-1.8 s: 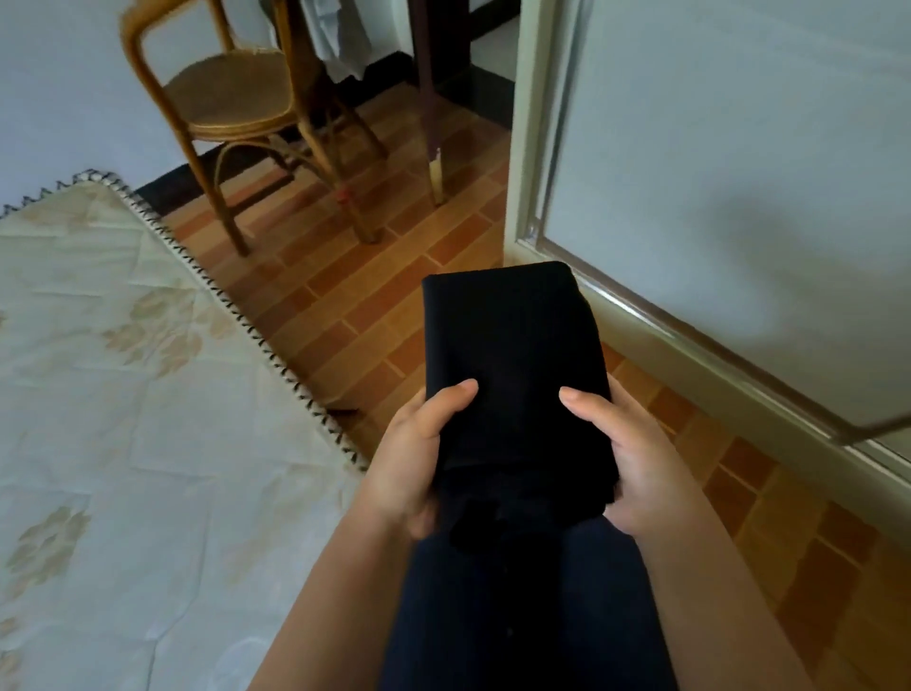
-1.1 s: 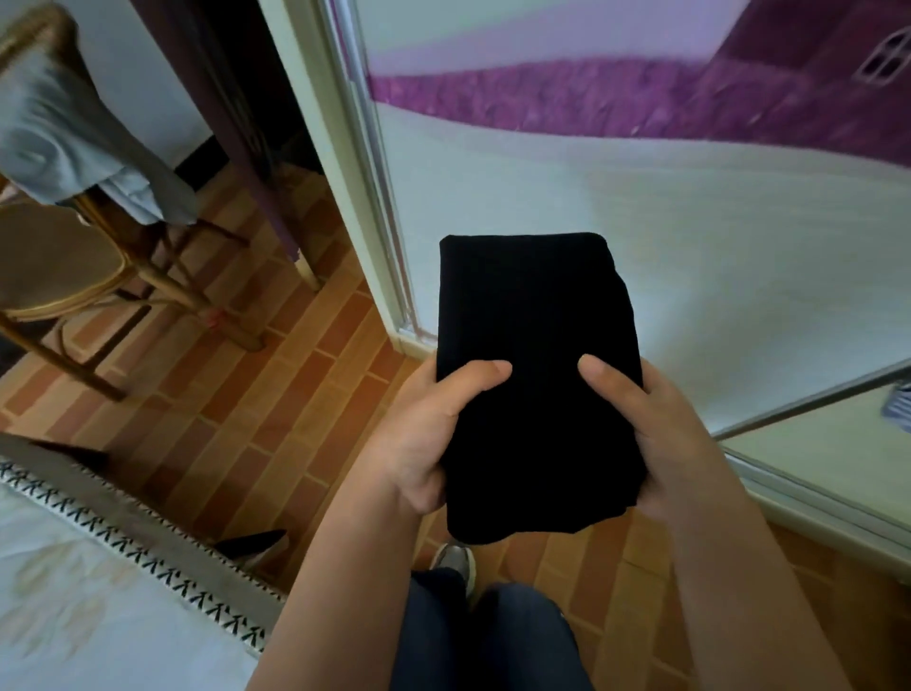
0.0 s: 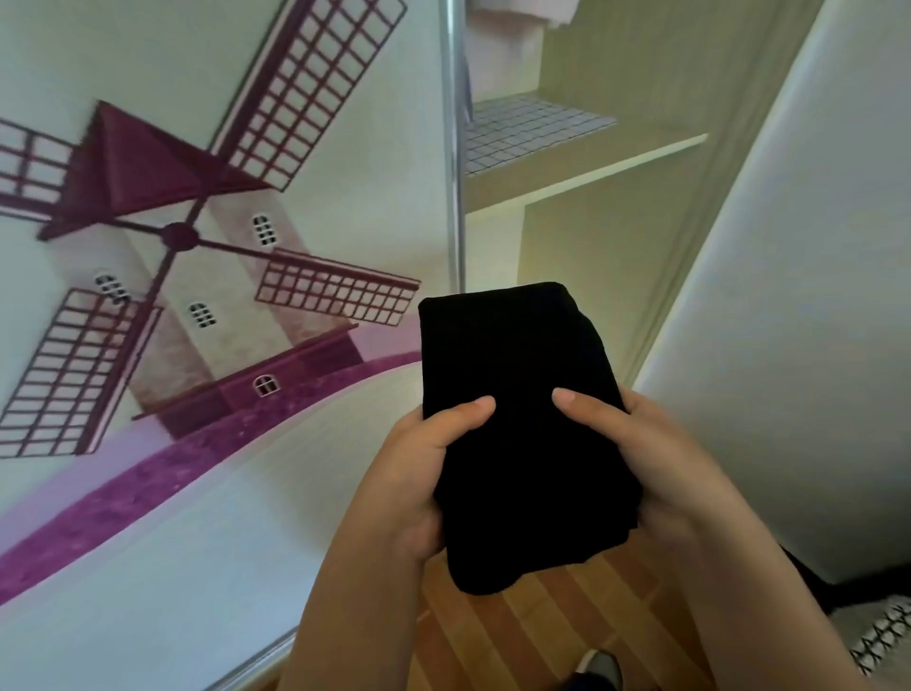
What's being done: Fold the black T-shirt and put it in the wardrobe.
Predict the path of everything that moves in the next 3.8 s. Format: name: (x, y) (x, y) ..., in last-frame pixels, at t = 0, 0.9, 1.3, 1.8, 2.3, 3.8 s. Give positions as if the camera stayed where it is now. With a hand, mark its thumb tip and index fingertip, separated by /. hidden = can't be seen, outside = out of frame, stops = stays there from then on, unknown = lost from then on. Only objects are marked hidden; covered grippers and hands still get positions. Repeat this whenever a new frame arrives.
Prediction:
folded black T-shirt: (524, 432) (736, 235) (663, 160) (601, 127) (570, 96) (542, 106)
left hand: (503, 410)/(504, 385) (736, 206)/(715, 221) (655, 138)/(649, 150) (593, 108)/(591, 113) (563, 81)/(562, 88) (523, 95)/(509, 97)
right hand: (558, 408)/(538, 386) (767, 203)/(736, 212) (687, 133)/(664, 140) (611, 110)/(599, 113) (577, 80)/(566, 89) (552, 91)/(553, 86)

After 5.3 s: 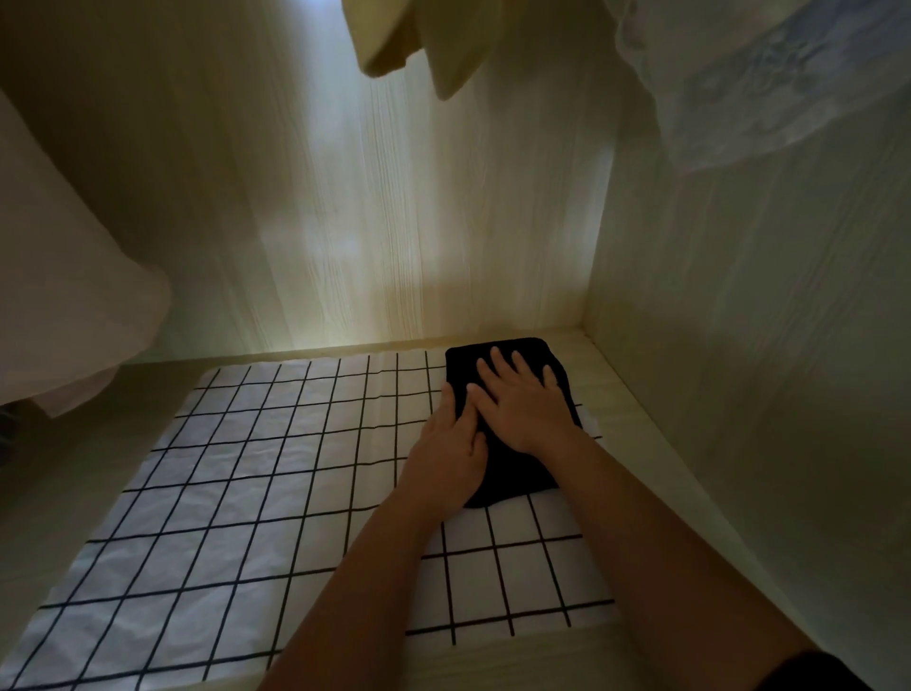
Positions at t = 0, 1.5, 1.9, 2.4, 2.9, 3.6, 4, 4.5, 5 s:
folded black T-shirt: (512, 419) (513, 425) (516, 418) (507, 413) (512, 411) (506, 400) (506, 400) (506, 400) hidden
left hand: (481, 423)/(470, 375) (482, 426)/(455, 377) (482, 423)/(457, 381) (485, 426)/(461, 392) (497, 481)/(463, 416) (471, 458)/(451, 401) (439, 501)/(430, 472) outside unknown
right hand: (473, 385)/(482, 354) (458, 372)/(473, 339) (476, 398)/(483, 365) (498, 470)/(551, 412) (549, 473)/(580, 452) (537, 472)/(555, 428) (551, 486)/(548, 468) outside unknown

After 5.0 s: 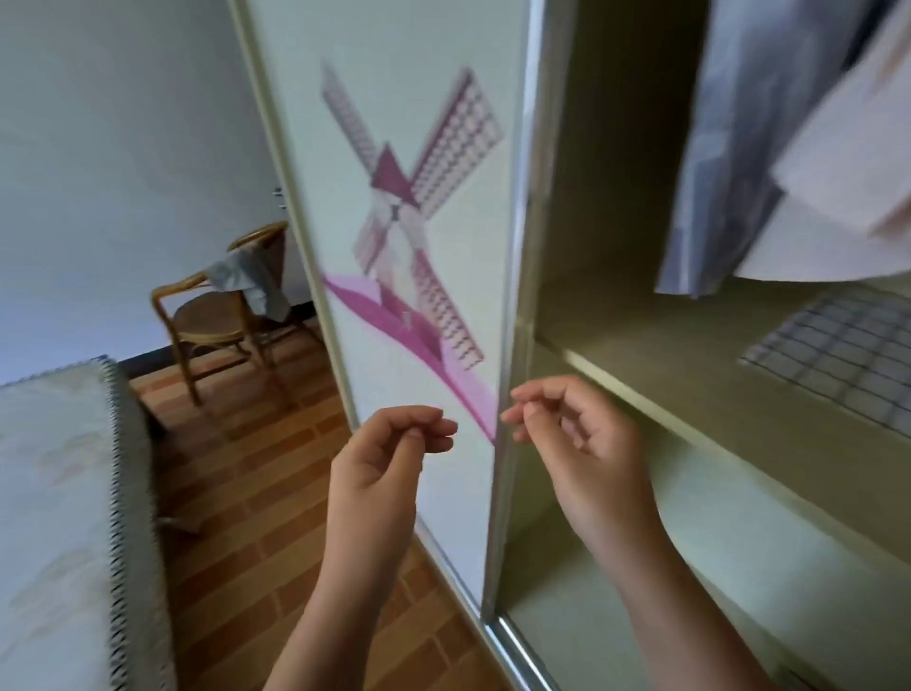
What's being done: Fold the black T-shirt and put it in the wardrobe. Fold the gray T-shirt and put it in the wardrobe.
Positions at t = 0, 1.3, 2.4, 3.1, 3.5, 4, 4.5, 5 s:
gray T-shirt: (253, 281) (253, 281) (253, 281) (252, 280) (256, 280) (254, 270) (206, 256) (139, 276)
left hand: (413, 426)/(443, 416) (172, 285)/(180, 272) (148, 224)/(151, 216) (208, 256)/(208, 257) (219, 266)/(216, 265) (215, 244)/(216, 243) (152, 197)/(150, 191) (111, 214)/(102, 217)
right hand: (520, 405)/(510, 406) (217, 263)/(204, 262) (173, 206)/(165, 205) (223, 228)/(218, 229) (228, 240)/(226, 244) (217, 236)/(216, 237) (155, 202)/(153, 204) (100, 187)/(87, 183)

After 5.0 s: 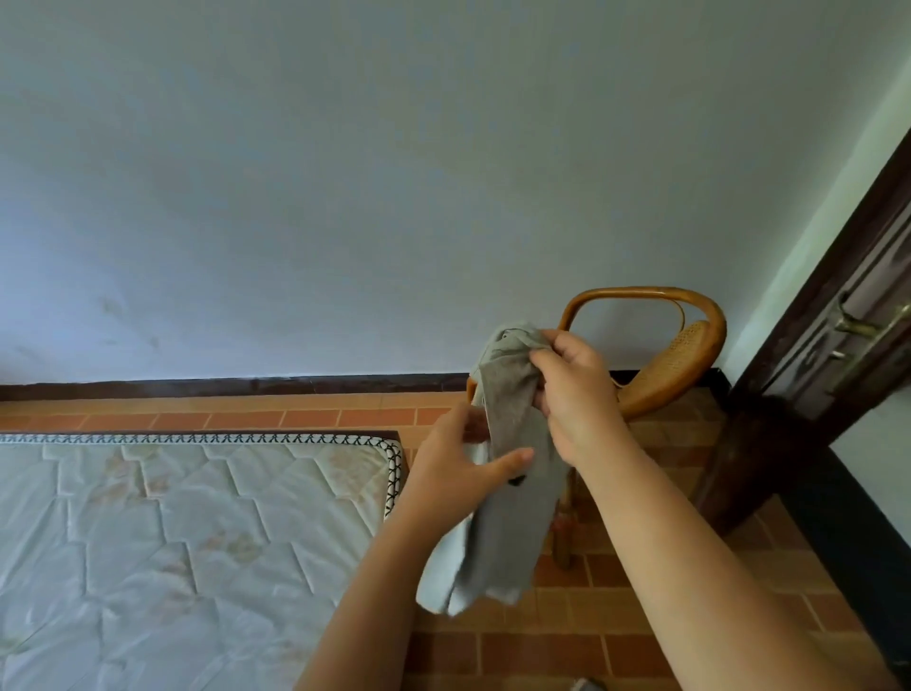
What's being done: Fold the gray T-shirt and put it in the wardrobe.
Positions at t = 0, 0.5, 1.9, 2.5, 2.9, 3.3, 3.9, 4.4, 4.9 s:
gray T-shirt: (501, 492) (433, 527) (503, 488) (466, 576) (485, 574) (527, 517) (499, 510) (505, 496) (492, 396)
left hand: (539, 450)/(506, 426) (416, 349)/(424, 357) (419, 404)/(423, 416) (484, 420)/(512, 415) (484, 441)/(475, 440) (493, 513)/(485, 492) (372, 412)/(405, 397) (447, 370)/(373, 355) (364, 160)/(322, 171)
right hand: (530, 341)/(512, 338) (486, 359)/(458, 361) (517, 293)/(505, 299) (462, 422)/(434, 403) (460, 432)/(463, 434) (525, 346)/(531, 356) (613, 264)/(614, 271) (598, 282)/(618, 271) (635, 72)/(651, 113)

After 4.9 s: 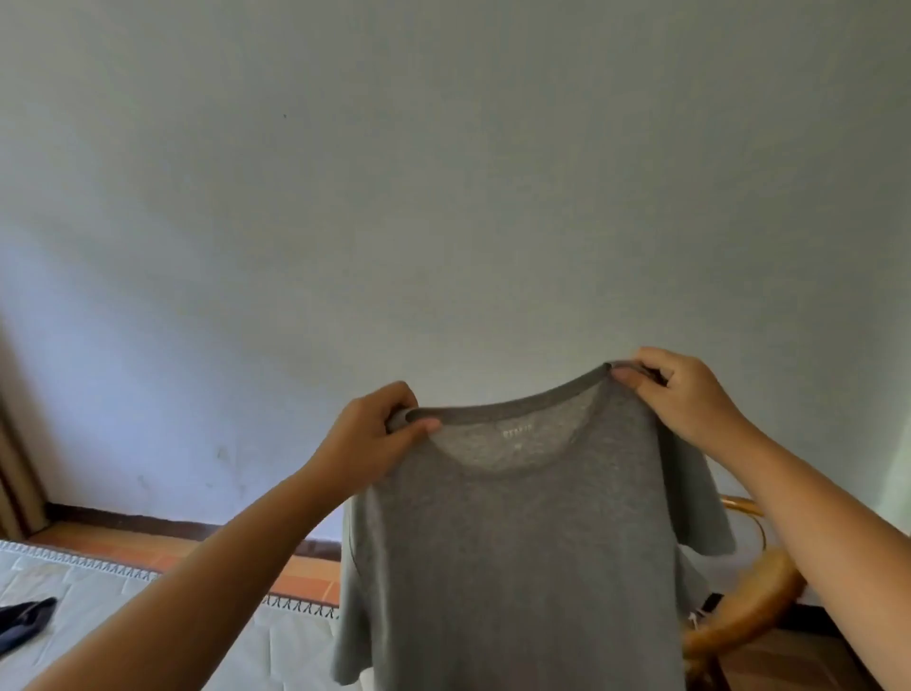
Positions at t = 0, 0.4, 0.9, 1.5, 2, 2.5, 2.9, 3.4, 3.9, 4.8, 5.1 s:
gray T-shirt: (522, 598) (502, 514) (475, 519) (405, 608) outside outside outside outside outside outside outside
left hand: (437, 416)/(412, 425) (399, 282)/(380, 313) (391, 270)/(364, 307) (344, 398)/(303, 388) (303, 438)/(278, 456) (268, 592)/(278, 598) outside outside outside outside outside
right hand: (612, 370)/(628, 393) (609, 280)/(618, 299) (565, 272)/(574, 293) (541, 350)/(558, 377) (558, 429)/(576, 473) outside outside outside unknown

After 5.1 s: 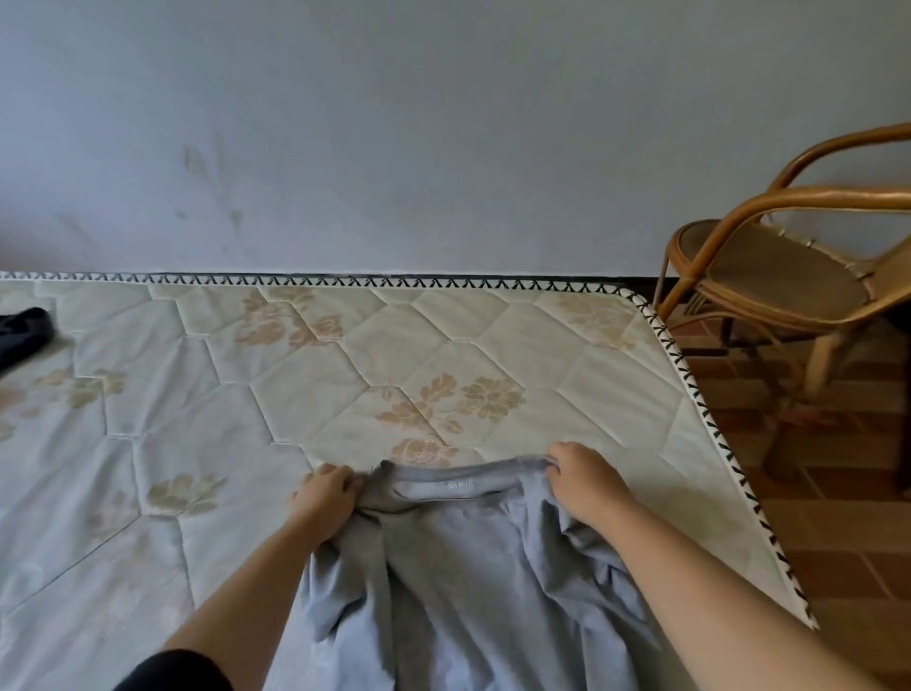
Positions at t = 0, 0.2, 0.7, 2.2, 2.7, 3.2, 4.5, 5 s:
gray T-shirt: (477, 613) (467, 588) (460, 544) (501, 581) (498, 589) (498, 588) (499, 654) (499, 636)
left hand: (357, 478)/(354, 490) (364, 451)/(355, 474) (366, 407)/(339, 429) (558, 539)/(521, 484) (557, 538)/(519, 481) (555, 538)/(520, 480) (278, 611)/(267, 563) (252, 651)/(241, 588)
right hand: (554, 459)/(554, 471) (548, 454)/(554, 465) (529, 391)/(565, 410) (659, 473)/(654, 473) (652, 475)/(671, 500) (646, 478)/(647, 462) (378, 585)/(362, 537) (308, 540)/(309, 547)

